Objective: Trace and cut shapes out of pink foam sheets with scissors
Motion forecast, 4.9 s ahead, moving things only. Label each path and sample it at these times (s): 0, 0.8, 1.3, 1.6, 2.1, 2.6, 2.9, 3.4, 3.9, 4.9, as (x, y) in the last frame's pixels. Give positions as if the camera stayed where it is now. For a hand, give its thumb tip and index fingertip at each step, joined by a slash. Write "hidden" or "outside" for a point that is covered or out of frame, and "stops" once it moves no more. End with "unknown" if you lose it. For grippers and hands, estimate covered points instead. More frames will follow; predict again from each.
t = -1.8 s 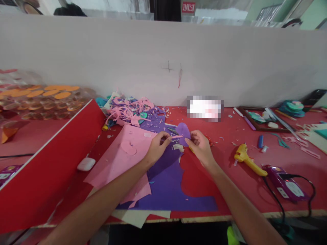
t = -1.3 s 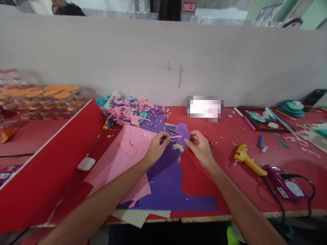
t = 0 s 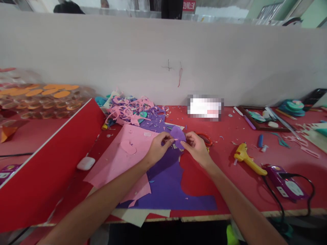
small pink figure cutout: (174, 140) (176, 133) (178, 136) (177, 136) (178, 138) (178, 137) (178, 138) (179, 138) (178, 141) (137, 119)
left hand: (173, 139)/(172, 140) (170, 135)/(167, 129) (170, 137)/(169, 131) (172, 138)/(171, 140) (171, 137)/(172, 140) (173, 138)/(172, 141) (174, 139)/(172, 141) (175, 140)/(172, 143) (175, 141)/(172, 145) (145, 124)/(144, 123)
right hand: (180, 142)/(184, 141) (189, 138)/(180, 136) (184, 135)/(185, 139) (183, 136)/(183, 138) (183, 137)/(183, 140) (184, 137)/(183, 138) (184, 137)/(183, 138) (184, 137)/(184, 138) (183, 138)/(183, 140) (188, 133)/(184, 136)

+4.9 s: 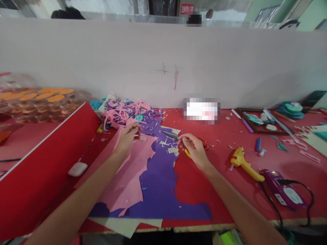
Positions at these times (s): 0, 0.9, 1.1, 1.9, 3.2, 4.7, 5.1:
left hand: (139, 128)/(139, 127) (143, 134)/(146, 134) (144, 134)/(146, 134) (145, 135)/(148, 135) stops
right hand: (182, 138)/(179, 140) (211, 148)/(208, 136) (206, 151)/(206, 138) (206, 150)/(203, 148) (214, 143)/(222, 154) (223, 139)/(218, 138) (216, 141)/(215, 141)

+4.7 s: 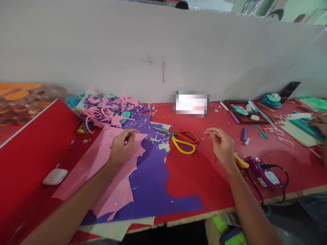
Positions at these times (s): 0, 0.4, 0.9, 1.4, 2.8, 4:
small cream foam square: (162, 146) (162, 146) (162, 146) hidden (170, 139) (176, 133)
left hand: (134, 134)/(137, 134) (134, 135)/(137, 134) (146, 142)/(149, 139) (166, 147)/(166, 143) (165, 129)/(165, 135) (166, 140)/(169, 140)
right hand: (212, 132)/(207, 131) (205, 135)/(205, 134) (210, 134)/(210, 126) (205, 136)/(202, 133) (175, 143)/(171, 134) (179, 136)/(179, 126)

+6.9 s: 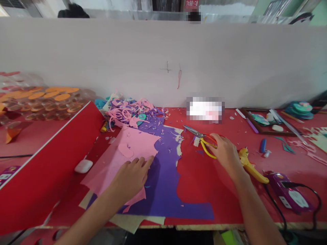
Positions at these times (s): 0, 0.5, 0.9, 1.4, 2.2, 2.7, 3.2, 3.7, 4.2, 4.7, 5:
large pink foam sheet: (125, 164) (130, 167) (137, 167) (142, 162) (161, 168) stops
large purple foam sheet: (161, 182) (166, 179) (166, 179) (155, 179) stops
pink oblong foam cutout: (126, 150) (128, 150) (129, 149) (130, 147) (137, 146) (158, 157) (160, 155) (160, 153) (113, 142) stops
left hand: (144, 171)/(152, 158) (145, 167)/(156, 153) (143, 155)/(148, 150) (129, 145)/(128, 147) (133, 145)/(134, 143) (156, 153)/(156, 158) (115, 137)/(117, 134) (152, 152)/(156, 153) (115, 138)/(112, 139) (152, 135)/(154, 134) (163, 126)/(166, 125)
right hand: (209, 143)/(209, 135) (188, 143)/(185, 141) (159, 155)/(161, 143) (165, 155)/(158, 152) (183, 151)/(179, 148) (164, 155)/(164, 159) (165, 154)/(169, 159) (166, 156)/(164, 157) (171, 146)/(168, 151) (174, 143)/(171, 150) (174, 144)/(171, 150)

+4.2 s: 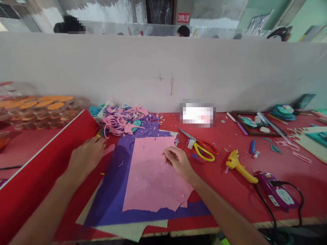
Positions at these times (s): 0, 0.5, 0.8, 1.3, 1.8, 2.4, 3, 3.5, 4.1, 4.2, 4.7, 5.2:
teal foam template: (136, 125) (136, 125) (136, 125) (136, 125) (136, 125) (139, 124) (152, 135) (166, 145) (166, 144) (165, 145) (147, 130) (166, 167)
left hand: (110, 145)/(107, 147) (147, 140)/(149, 140) (158, 132)/(160, 130) (139, 127)/(139, 122) (120, 113)/(123, 112) (138, 123)/(139, 118) (154, 128)/(157, 129) (164, 145)/(163, 144) (165, 143)/(168, 137) (164, 141)/(166, 141) (146, 128)/(148, 128) (169, 139)/(171, 135)
right hand: (165, 151)/(162, 156) (168, 148)/(165, 155) (167, 148)/(165, 155) (167, 150)/(164, 156) (166, 151)/(164, 156) (167, 151)/(164, 157) (168, 150)/(169, 139) (172, 145)/(172, 150) (173, 143)/(173, 150) (174, 143)/(173, 149) (166, 126)/(163, 117) (169, 157)/(170, 160)

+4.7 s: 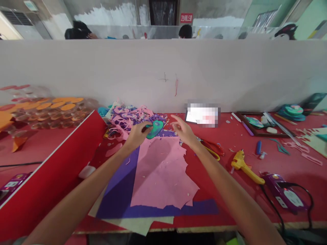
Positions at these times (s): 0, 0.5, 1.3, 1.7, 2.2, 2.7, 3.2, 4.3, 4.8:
teal foam template: (155, 129) (173, 165) stops
left hand: (152, 128)/(154, 128) (174, 138)/(176, 134) (152, 148)/(156, 142) (145, 126)/(149, 125) (159, 134)/(161, 136) (167, 135)/(171, 134) (167, 128)/(171, 129) (160, 117)/(162, 118) (173, 133)/(175, 131)
right hand: (172, 126)/(169, 117) (175, 156)/(175, 159) (173, 159)/(173, 162) stops

